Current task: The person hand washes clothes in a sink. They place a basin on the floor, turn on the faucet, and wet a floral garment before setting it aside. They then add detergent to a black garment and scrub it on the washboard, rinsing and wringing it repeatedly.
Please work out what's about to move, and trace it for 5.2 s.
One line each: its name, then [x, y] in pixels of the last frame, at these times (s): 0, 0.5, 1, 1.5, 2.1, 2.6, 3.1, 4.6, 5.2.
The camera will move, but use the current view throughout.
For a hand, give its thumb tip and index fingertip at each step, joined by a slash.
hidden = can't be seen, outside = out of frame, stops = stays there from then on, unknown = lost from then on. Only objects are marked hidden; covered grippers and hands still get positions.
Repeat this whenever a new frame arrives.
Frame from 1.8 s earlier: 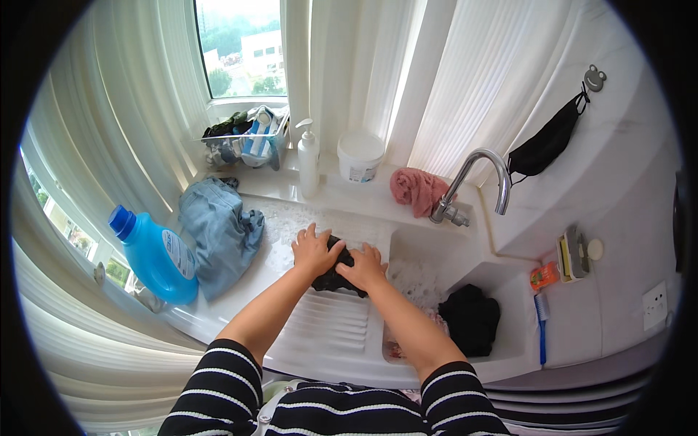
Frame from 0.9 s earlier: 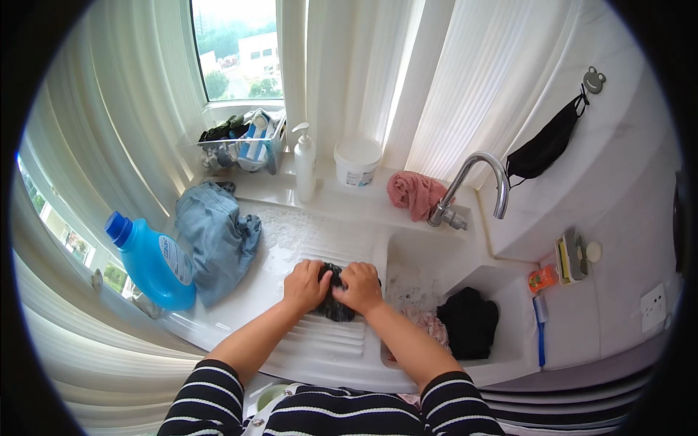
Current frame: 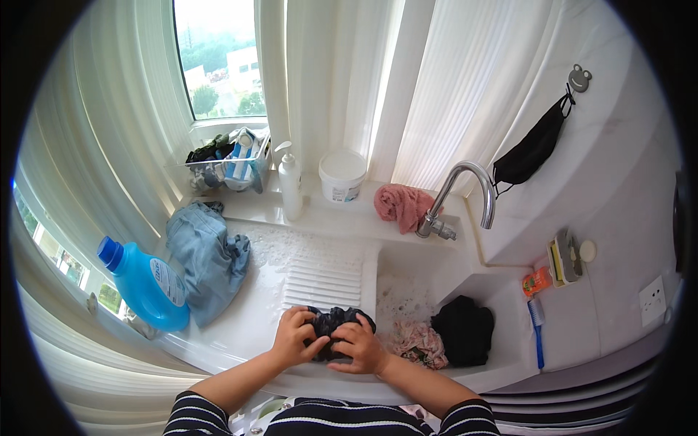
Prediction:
black garment: [336, 329] [328, 324] [327, 309] [323, 304] [326, 324] [325, 317] [323, 314] [326, 300] [328, 320]
left hand: [326, 336]/[313, 332] [326, 330]/[316, 319] [329, 308]/[317, 305] [324, 305]/[314, 290] [326, 329]/[314, 324] [330, 321]/[319, 311] [328, 313]/[317, 304] [322, 290]/[313, 286] [328, 328]/[316, 313]
right hand: [331, 359]/[335, 342] [328, 344]/[330, 319] [330, 328]/[339, 315] [325, 325]/[331, 301] [329, 341]/[338, 327] [328, 332]/[332, 314] [328, 324]/[336, 306] [327, 307]/[337, 291] [331, 334]/[338, 314]

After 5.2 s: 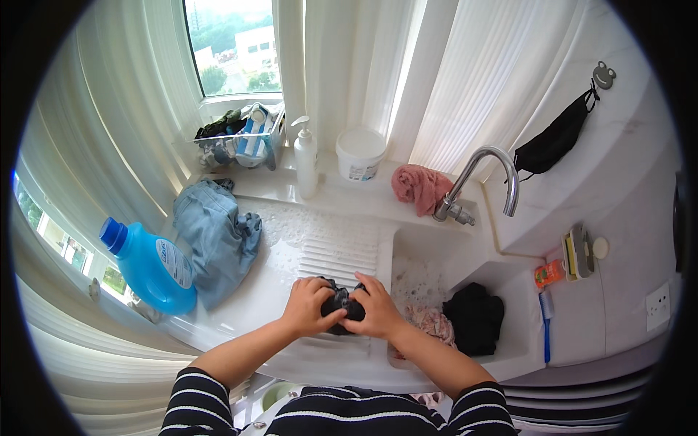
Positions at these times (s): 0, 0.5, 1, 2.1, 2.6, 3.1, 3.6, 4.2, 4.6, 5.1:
black garment: [342, 303] [343, 302] [343, 293] [342, 312] [341, 311] [341, 308] [340, 300] [344, 319] [344, 283] [345, 283]
left hand: [342, 311]/[330, 295] [340, 299]/[325, 301] [341, 294]/[328, 283] [338, 326]/[323, 320] [339, 319]/[323, 312] [340, 320]/[332, 304] [343, 309]/[331, 308] [348, 334]/[338, 311] [351, 290]/[337, 270] [348, 263]/[329, 267]
right hand: [345, 318]/[353, 297] [347, 319]/[353, 309] [345, 311]/[355, 293] [349, 326]/[360, 323] [348, 333]/[351, 310] [346, 334]/[346, 309] [348, 323]/[358, 314] [347, 341]/[349, 317] [345, 306]/[350, 282] [346, 281]/[359, 268]

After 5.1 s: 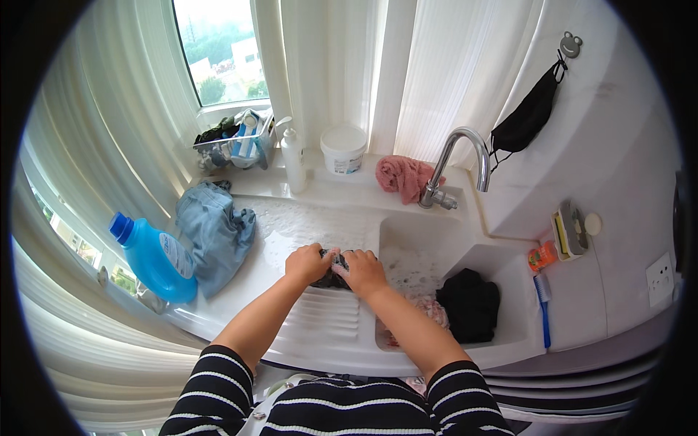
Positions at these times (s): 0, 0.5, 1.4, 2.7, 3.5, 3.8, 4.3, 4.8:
black garment: [334, 271] [411, 273] [402, 277] [332, 279] [330, 289] [333, 277] [332, 272] [330, 270]
left hand: [336, 252]/[319, 258] [401, 268]/[396, 256] [392, 266]/[386, 277] [331, 261]/[323, 256] [329, 297]/[322, 293] [333, 258]/[321, 248] [337, 258]/[324, 255] [330, 252]/[321, 247]
right hand: [335, 269]/[347, 257] [413, 285]/[421, 274] [405, 287]/[410, 279] [332, 279]/[342, 263] [330, 305]/[328, 281] [333, 264]/[345, 249] [335, 272]/[339, 260] [333, 268]/[344, 254]

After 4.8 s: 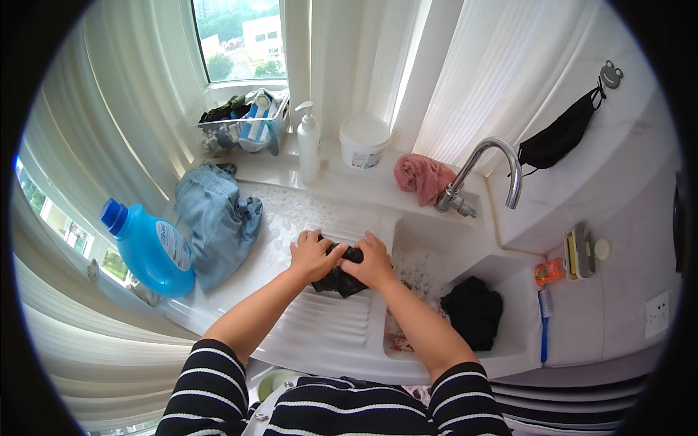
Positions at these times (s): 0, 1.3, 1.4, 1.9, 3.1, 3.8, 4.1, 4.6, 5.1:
black garment: [339, 270] [337, 277] [341, 273] [338, 270] [339, 308] [336, 272] [337, 284] stops
left hand: [341, 252]/[331, 245] [344, 272]/[332, 266] [346, 253]/[330, 240] [343, 253]/[324, 245] [337, 312]/[327, 301] [335, 255]/[328, 252] [341, 293]/[330, 270] [344, 286]/[330, 261] [344, 269]/[331, 270]
right hand: [343, 268]/[354, 253] [341, 278]/[351, 264] [341, 265]/[357, 249] [338, 268]/[351, 251] [338, 331]/[344, 306] [341, 273]/[346, 252] [336, 310]/[343, 282] [334, 302]/[344, 271] [336, 293]/[345, 275]

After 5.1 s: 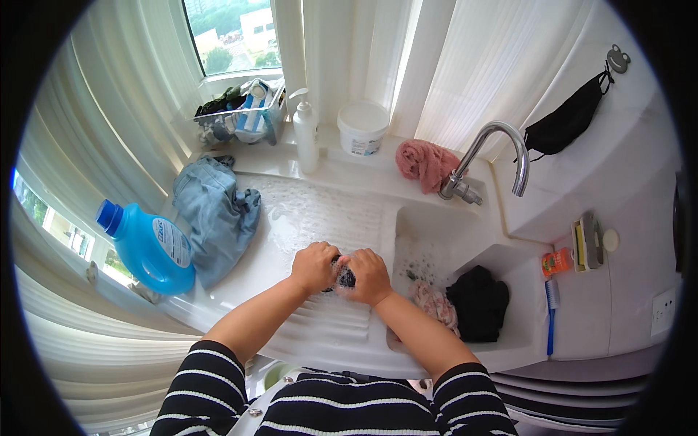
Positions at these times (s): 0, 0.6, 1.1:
black garment: [341, 275] [419, 257] [413, 264]
left hand: [345, 259]/[332, 259] [384, 227]/[382, 227] [401, 255]/[382, 258]
right hand: [338, 283]/[347, 265] [452, 255]/[454, 257] [398, 287]/[398, 262]

